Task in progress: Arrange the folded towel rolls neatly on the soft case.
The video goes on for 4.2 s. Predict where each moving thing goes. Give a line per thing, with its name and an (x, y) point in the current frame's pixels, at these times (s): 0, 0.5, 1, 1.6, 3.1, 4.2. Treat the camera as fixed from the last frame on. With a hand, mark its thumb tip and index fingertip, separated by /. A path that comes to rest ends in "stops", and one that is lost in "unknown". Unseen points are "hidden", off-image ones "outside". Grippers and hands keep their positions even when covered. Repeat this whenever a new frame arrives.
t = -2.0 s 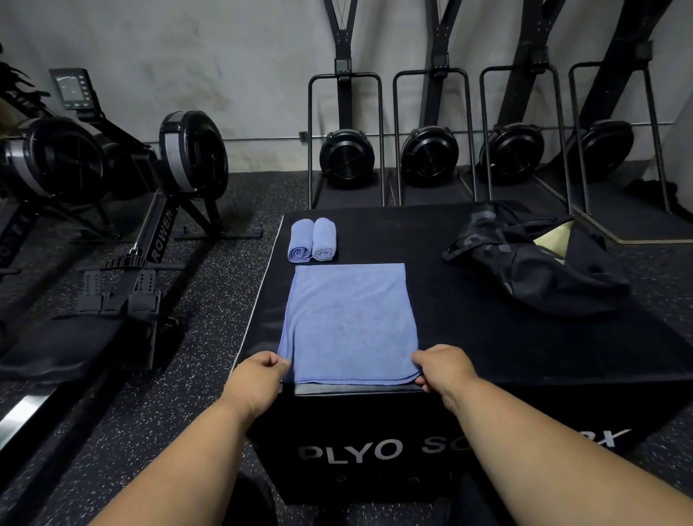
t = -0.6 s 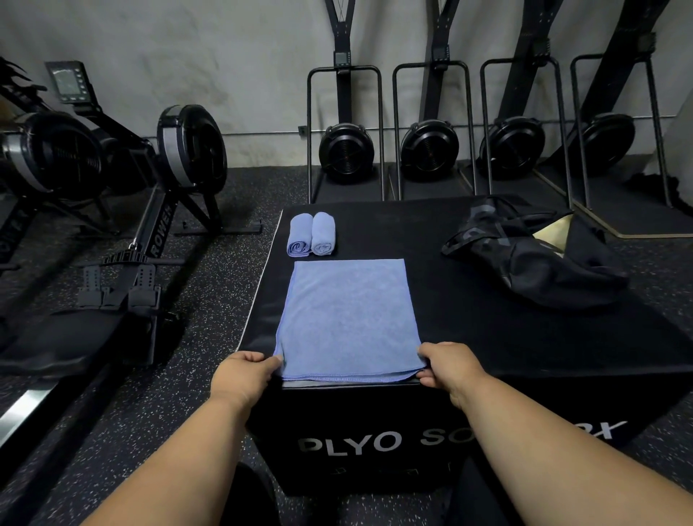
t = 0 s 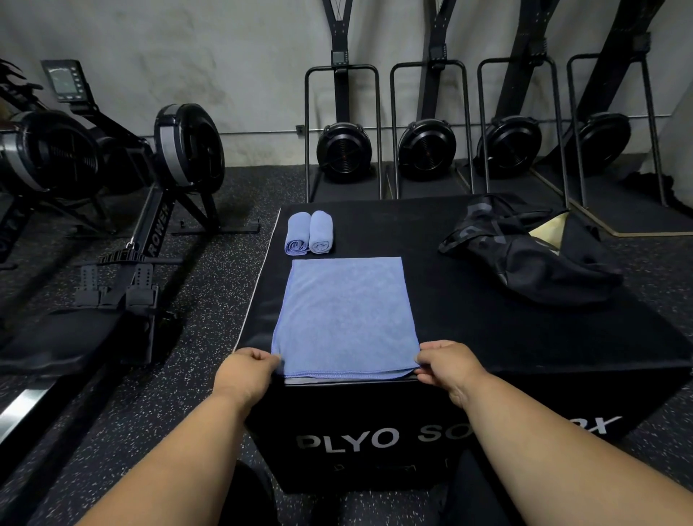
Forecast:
blue microfiber towel: (346, 318) (344, 318) (345, 319) (344, 322) (343, 323) (336, 302)
left hand: (281, 360)/(277, 370) (277, 364)/(264, 368) (282, 373)/(276, 368) (280, 372)/(277, 367) (273, 373)/(259, 367) (325, 346)/(315, 333)
right hand: (419, 360)/(415, 350) (418, 360)/(417, 354) (419, 365)/(424, 353) (417, 365)/(420, 356) (417, 365)/(417, 352) (338, 337)/(340, 324)

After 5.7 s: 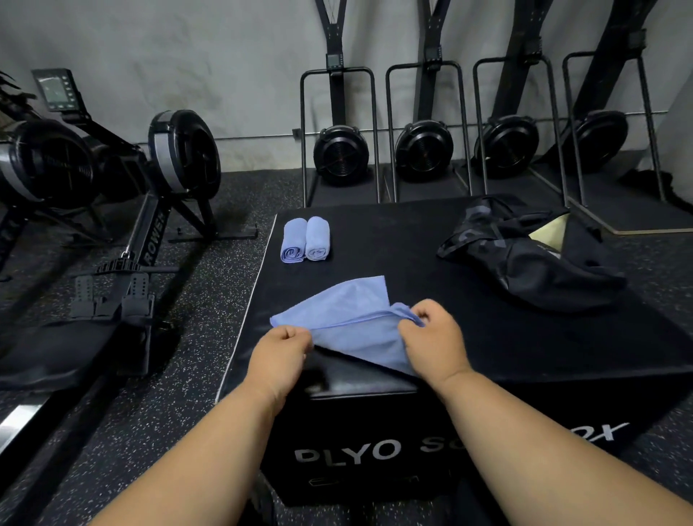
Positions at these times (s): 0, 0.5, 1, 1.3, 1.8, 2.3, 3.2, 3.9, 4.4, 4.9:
blue microfiber towel: (355, 320) (398, 333) (406, 337) (394, 328) (414, 336) (421, 339) (425, 340) (424, 341) (404, 339) (366, 329)
left hand: (309, 342)/(304, 346) (348, 307)/(347, 313) (374, 293)/(365, 304) (363, 274)/(364, 265) (330, 370)/(343, 364) (353, 371)/(351, 361) (346, 373)/(345, 382) (348, 365)/(336, 380) (320, 346)/(308, 345) (286, 318)/(279, 318)
right hand: (409, 328)/(417, 331) (499, 337)/(502, 339) (502, 339)/(505, 340) (495, 329)/(496, 329) (510, 341)/(501, 331) (524, 356)/(503, 344) (514, 353)/(516, 364) (501, 355)/(515, 357) (490, 351)/(501, 344) (446, 361)/(444, 355)

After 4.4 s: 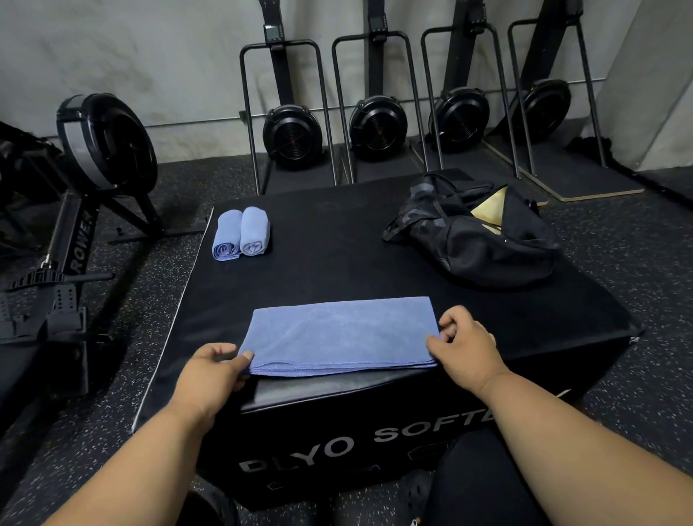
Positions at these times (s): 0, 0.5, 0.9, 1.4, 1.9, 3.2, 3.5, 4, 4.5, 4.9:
blue microfiber towel: (341, 335) (302, 328) (294, 327) (288, 326) (281, 337) (276, 128) (293, 279) (295, 335) (302, 333) (310, 341)
left hand: (251, 353)/(238, 352) (214, 324)/(206, 325) (212, 329)/(204, 325) (312, 381)/(309, 363) (321, 406)/(320, 406) (239, 93)/(236, 91) (272, 326)/(268, 323) (259, 407)/(278, 377) (251, 307)/(248, 299) (273, 266)/(266, 283)
right hand: (431, 339)/(441, 330) (387, 353)/(385, 347) (377, 362)/(368, 341) (372, 365)/(366, 360) (359, 399)/(355, 385) (314, 95)/(311, 93) (338, 320)/(336, 317) (340, 400)/(341, 393) (341, 329)/(340, 323) (323, 270)/(330, 261)

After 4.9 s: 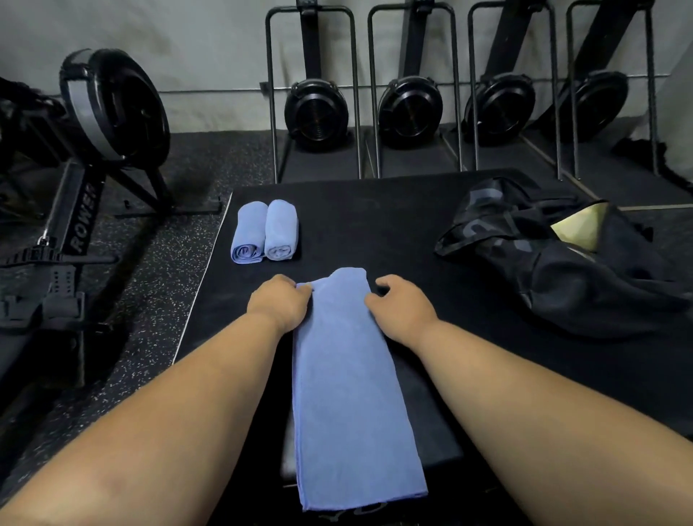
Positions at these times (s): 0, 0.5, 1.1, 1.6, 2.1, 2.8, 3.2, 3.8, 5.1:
blue microfiber towel: (350, 385) (350, 386) (350, 380) (352, 376) (346, 378) (351, 377) (351, 379) (350, 382) (344, 358)
left hand: (305, 282)/(295, 302) (312, 282)/(297, 270) (330, 285)/(352, 279) (341, 274)/(337, 278) (323, 271)/(316, 277) (292, 342)/(284, 322) (327, 460)/(316, 454) (308, 503)/(314, 486) (307, 443)/(303, 448)
right hand: (370, 295)/(375, 281) (354, 277)/(369, 288) (377, 286)/(377, 280) (381, 288)/(387, 281) (376, 288)/(371, 262) (377, 314)/(376, 279) (389, 424)/(382, 391) (409, 500)/(402, 476) (384, 442)/(388, 443)

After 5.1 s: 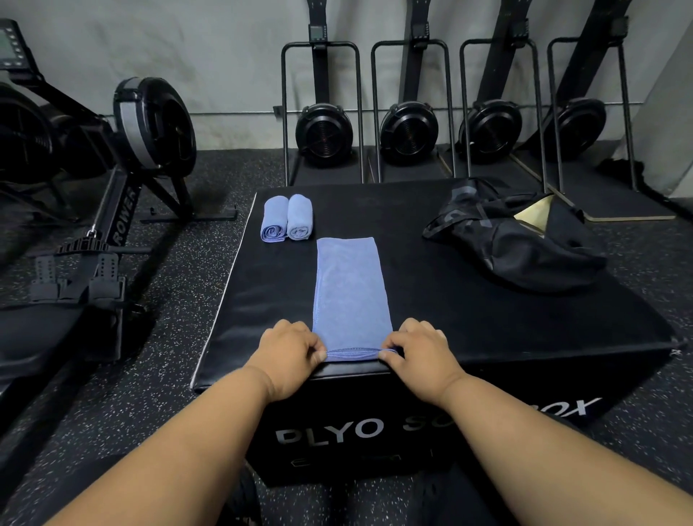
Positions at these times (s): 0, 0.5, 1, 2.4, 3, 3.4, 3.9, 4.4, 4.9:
blue microfiber towel: (351, 298) (349, 300) (350, 300) (336, 304) (334, 302) (324, 312) (321, 306) (327, 305) (322, 315)
left hand: (324, 349)/(321, 354) (320, 342)/(309, 361) (322, 348)/(314, 358) (320, 346)/(319, 352) (323, 359)/(323, 351) (315, 356)/(311, 360) (316, 353)/(313, 353) (314, 344)/(315, 321) (310, 344)/(313, 347)
right hand: (379, 347)/(382, 351) (367, 353)/(378, 349) (377, 340)/(386, 358) (360, 344)/(365, 352) (358, 335)/(363, 332) (351, 349)/(353, 347) (345, 336)/(348, 331) (349, 329)/(353, 337) (341, 348)/(340, 334)

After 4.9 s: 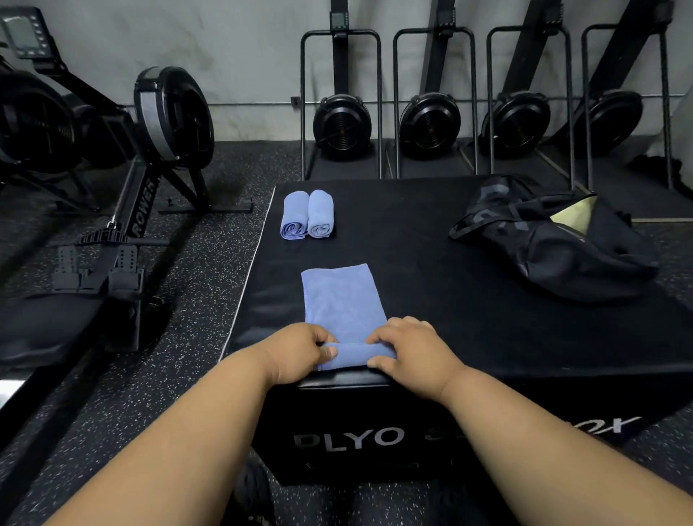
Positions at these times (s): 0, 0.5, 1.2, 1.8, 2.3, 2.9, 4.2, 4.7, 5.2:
blue microfiber towel: (345, 319) (346, 329) (348, 335) (351, 342) (351, 343) (350, 332) (359, 333) stops
left hand: (334, 351)/(337, 354) (331, 354)/(333, 358) (327, 351)/(323, 352) (328, 344)/(321, 351) (335, 341)/(327, 358) (331, 326)/(325, 326) (326, 346)/(330, 313) (338, 319)/(331, 331) (333, 352)/(345, 319)
right hand: (367, 356)/(366, 341) (361, 362)/(362, 341) (367, 359)/(371, 357) (368, 358)/(373, 352) (372, 341)/(377, 340) (370, 315)/(388, 314) (371, 344)/(380, 332) (375, 331)/(382, 313) (371, 352)/(373, 315)

